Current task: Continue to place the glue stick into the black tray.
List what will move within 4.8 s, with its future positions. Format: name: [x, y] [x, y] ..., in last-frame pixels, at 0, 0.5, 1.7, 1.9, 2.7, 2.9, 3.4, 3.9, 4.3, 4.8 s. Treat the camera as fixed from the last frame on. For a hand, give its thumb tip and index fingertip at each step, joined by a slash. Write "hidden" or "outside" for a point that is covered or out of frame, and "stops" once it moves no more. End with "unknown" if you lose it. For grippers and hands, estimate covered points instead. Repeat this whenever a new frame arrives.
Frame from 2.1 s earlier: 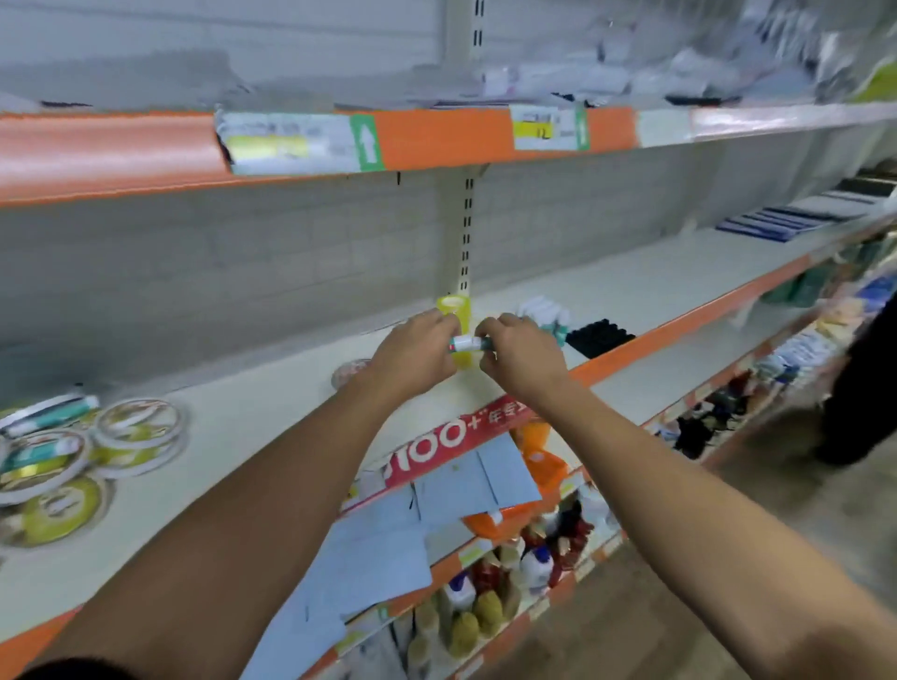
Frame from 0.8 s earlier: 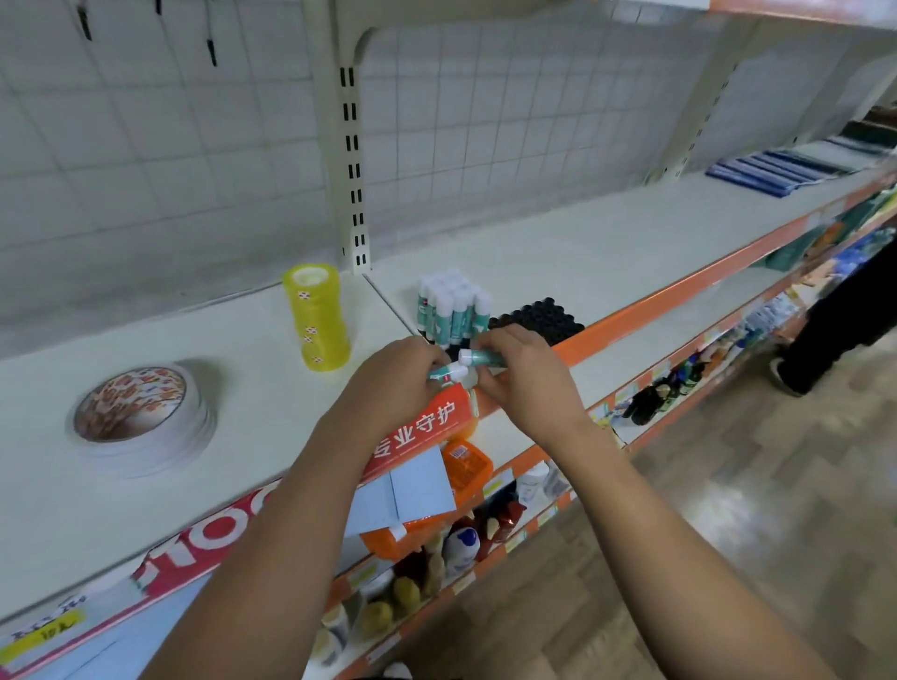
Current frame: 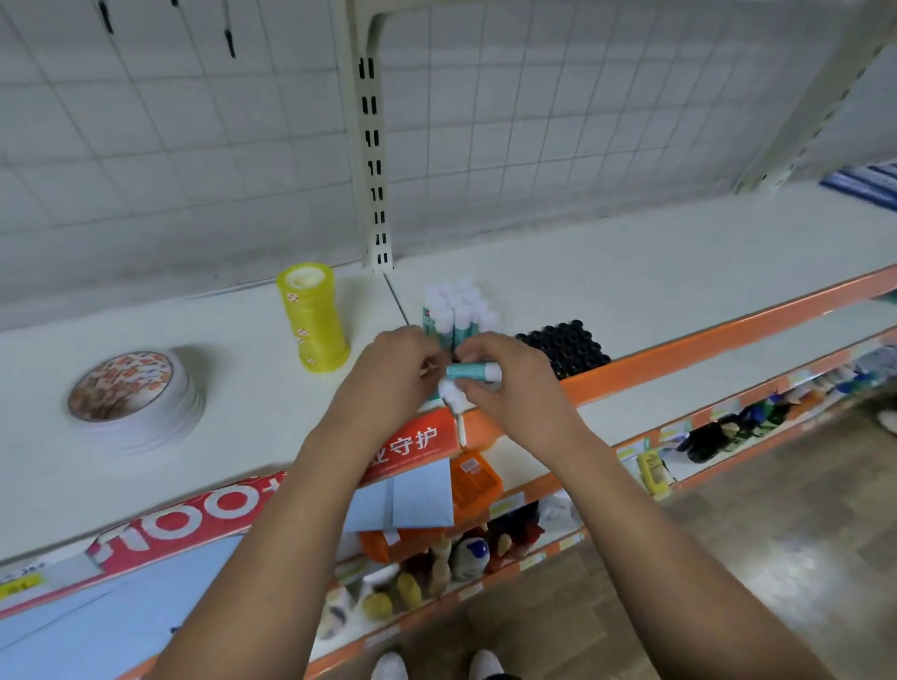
green and white glue stick: [474, 372] [477, 353] [474, 341] stops
green and white glue stick: [444, 398] [444, 398] [444, 398] [444, 398] [466, 402] [470, 393] [470, 355] [472, 340] [466, 342] [457, 341]
left hand: [439, 371]/[446, 365] [451, 374]/[460, 354] [467, 360]/[453, 350] [465, 362]/[453, 352] [418, 396]/[436, 387] [426, 391]/[440, 379] [445, 370]/[440, 359] [457, 352]/[449, 341] [457, 359]/[444, 351] [455, 359]/[436, 346]
right hand: [460, 383]/[458, 354] [502, 352]/[495, 354] [492, 370]/[485, 381] [490, 370]/[485, 381] [460, 394]/[439, 374] [466, 389]/[450, 382] [477, 376]/[471, 372] [479, 374]/[470, 360] [478, 367]/[486, 370] [484, 355]/[490, 356]

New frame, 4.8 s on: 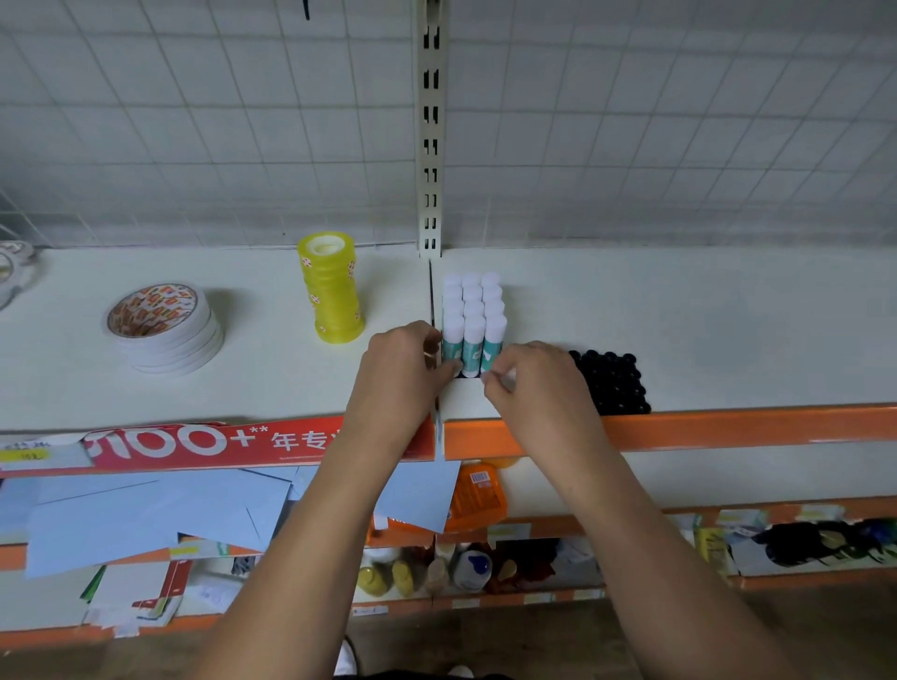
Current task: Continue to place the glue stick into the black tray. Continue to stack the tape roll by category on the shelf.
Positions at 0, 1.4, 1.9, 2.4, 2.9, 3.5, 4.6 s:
green and white glue stick: [474, 345] [460, 274] hidden hidden hidden hidden hidden
green and white glue stick: [453, 342] [441, 276] hidden hidden hidden hidden hidden
black tray of glue sticks: [474, 325] [456, 267] stops
left hand: [457, 362]/[442, 343] [431, 310]/[419, 308] [96, 394]/[89, 383] outside outside outside outside
right hand: [487, 365]/[497, 368] [466, 309]/[464, 318] [110, 374]/[118, 368] outside outside outside outside

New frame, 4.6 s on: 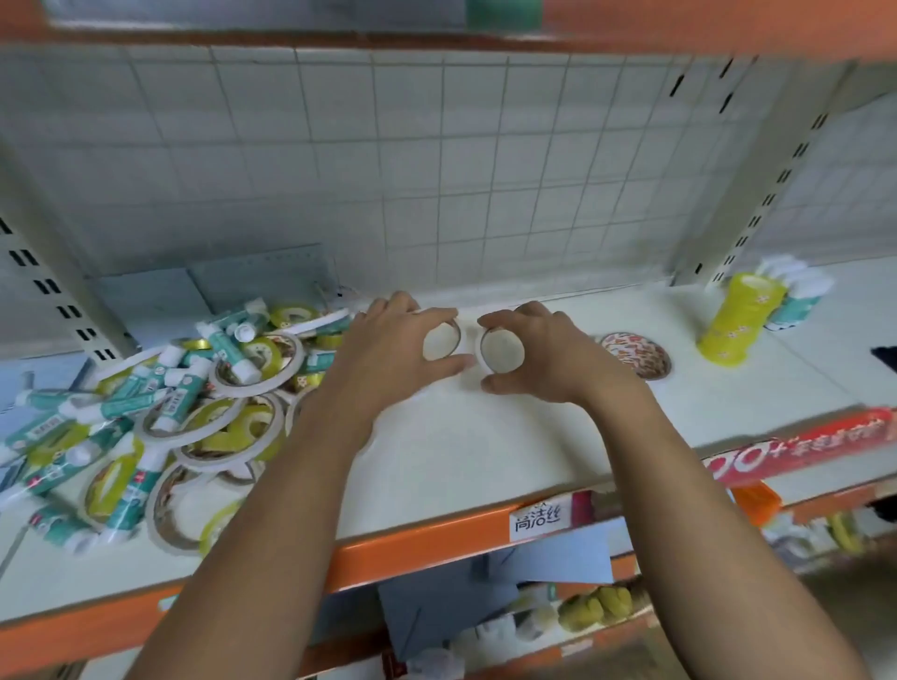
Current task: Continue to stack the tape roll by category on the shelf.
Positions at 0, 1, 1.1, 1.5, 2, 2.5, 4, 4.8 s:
white tape roll: [433, 339] [630, 333] [649, 338] [646, 345] [645, 345] [635, 345] [631, 335] [631, 335]
white tape roll: [506, 349] [647, 357] [647, 364] [647, 364] [645, 366] [635, 370] hidden hidden
left hand: [472, 356]/[454, 308] [669, 353]/[640, 307] [688, 360]/[659, 311] [687, 395]/[611, 306] [665, 393]/[612, 352] [642, 404]/[599, 368] [350, 434]/[352, 417] [347, 437]/[361, 392]
right hand: [483, 383]/[480, 313] [657, 400]/[647, 332] [674, 398]/[662, 343] [678, 398]/[651, 339] [671, 392]/[655, 360] [663, 403]/[645, 366] [406, 404]/[401, 408] [381, 375]/[407, 376]

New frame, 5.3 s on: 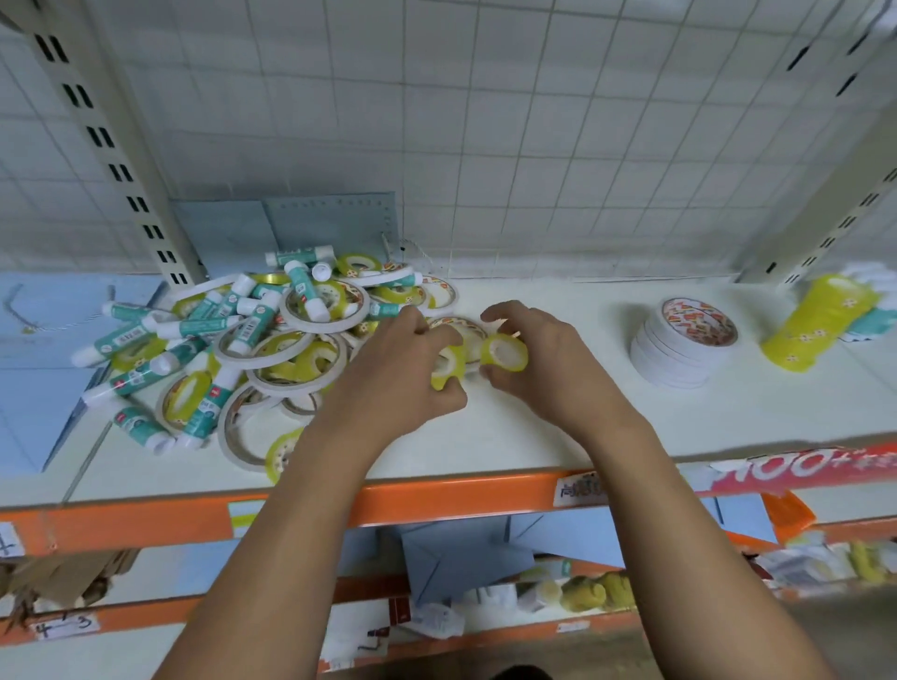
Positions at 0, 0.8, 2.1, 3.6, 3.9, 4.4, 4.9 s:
yellow tape roll: [447, 366] [797, 409] [820, 384] [788, 345] stops
yellow tape roll: [505, 352] [822, 402] [816, 397] [784, 354] stops
white tape roll: [455, 334] [455, 334] [455, 334] [455, 334] [455, 334] [455, 334] [403, 365]
left hand: [458, 382]/[461, 336] [834, 428]/[808, 388] [830, 403]/[801, 379] [810, 393]/[780, 377] [675, 408]/[651, 405] [446, 422]/[428, 399] [416, 404]/[418, 343]
right hand: [485, 375]/[486, 328] [812, 418]/[798, 379] [848, 404]/[839, 383] [833, 390]/[819, 388] [716, 416]/[701, 413] [470, 415]/[461, 403] [464, 372]/[460, 356]

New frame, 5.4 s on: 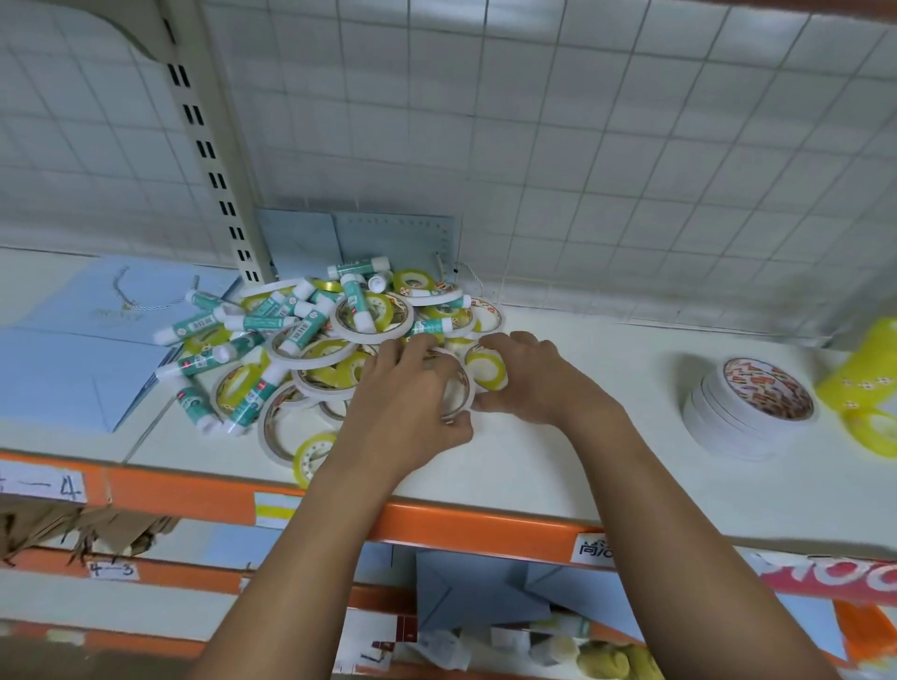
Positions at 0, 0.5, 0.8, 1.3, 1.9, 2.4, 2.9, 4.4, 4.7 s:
white tape roll: [442, 384] [467, 420] [546, 429] [666, 397] [748, 372] [791, 379] [789, 381] [754, 358] [754, 358]
white tape roll: [491, 369] [538, 414] [622, 438] [752, 397] [769, 385] [771, 399] [774, 406] hidden hidden
left hand: [461, 416]/[454, 368] [495, 451]/[474, 397] [575, 464]/[554, 406] [699, 431]/[670, 381] [783, 405]/[749, 356] [842, 429]/[778, 332] [825, 437]/[751, 382] [538, 436]/[510, 414] [425, 435]/[406, 415]
right hand: [470, 404]/[479, 347] [513, 452]/[526, 379] [596, 477]/[611, 395] [727, 433]/[743, 359] [760, 435]/[771, 339] [806, 438]/[796, 381] [804, 437]/[813, 420] [556, 436]/[554, 439] [449, 437]/[446, 436]

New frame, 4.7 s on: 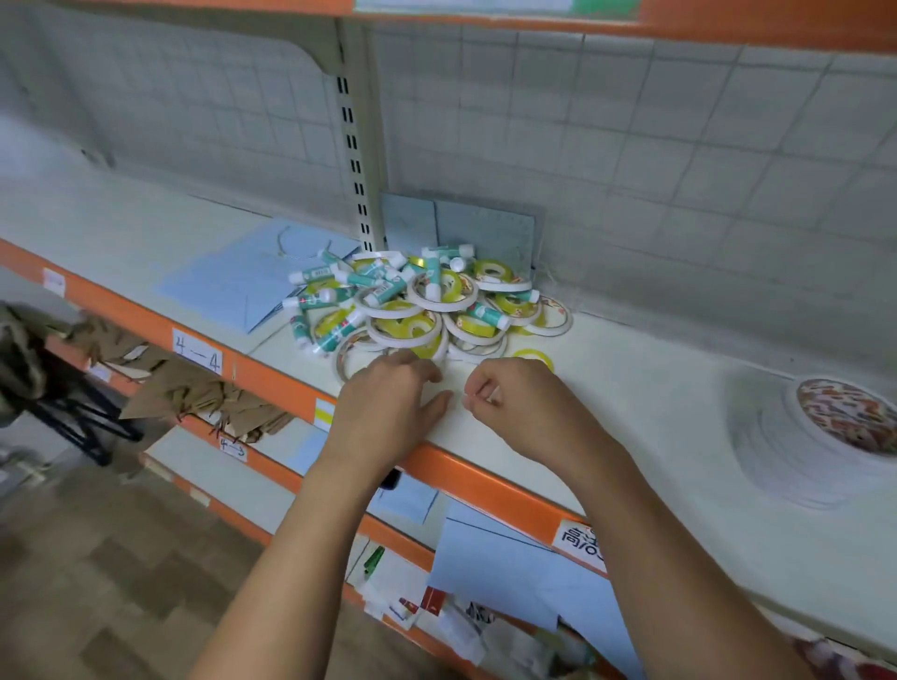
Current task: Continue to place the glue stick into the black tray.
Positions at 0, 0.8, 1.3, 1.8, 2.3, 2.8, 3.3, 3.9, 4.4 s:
green and white glue stick: [390, 289] [394, 283] [410, 269] [556, 354] outside outside outside outside outside
green and white glue stick: [433, 276] [430, 264] [440, 264] [620, 363] outside outside outside outside outside
left hand: [449, 388]/[441, 371] [388, 284]/[388, 269] [393, 276]/[393, 268] [542, 358]/[554, 337] outside outside outside outside outside
right hand: [469, 396]/[468, 395] [420, 270]/[439, 265] [441, 275]/[443, 253] [619, 378]/[626, 351] outside outside outside outside outside

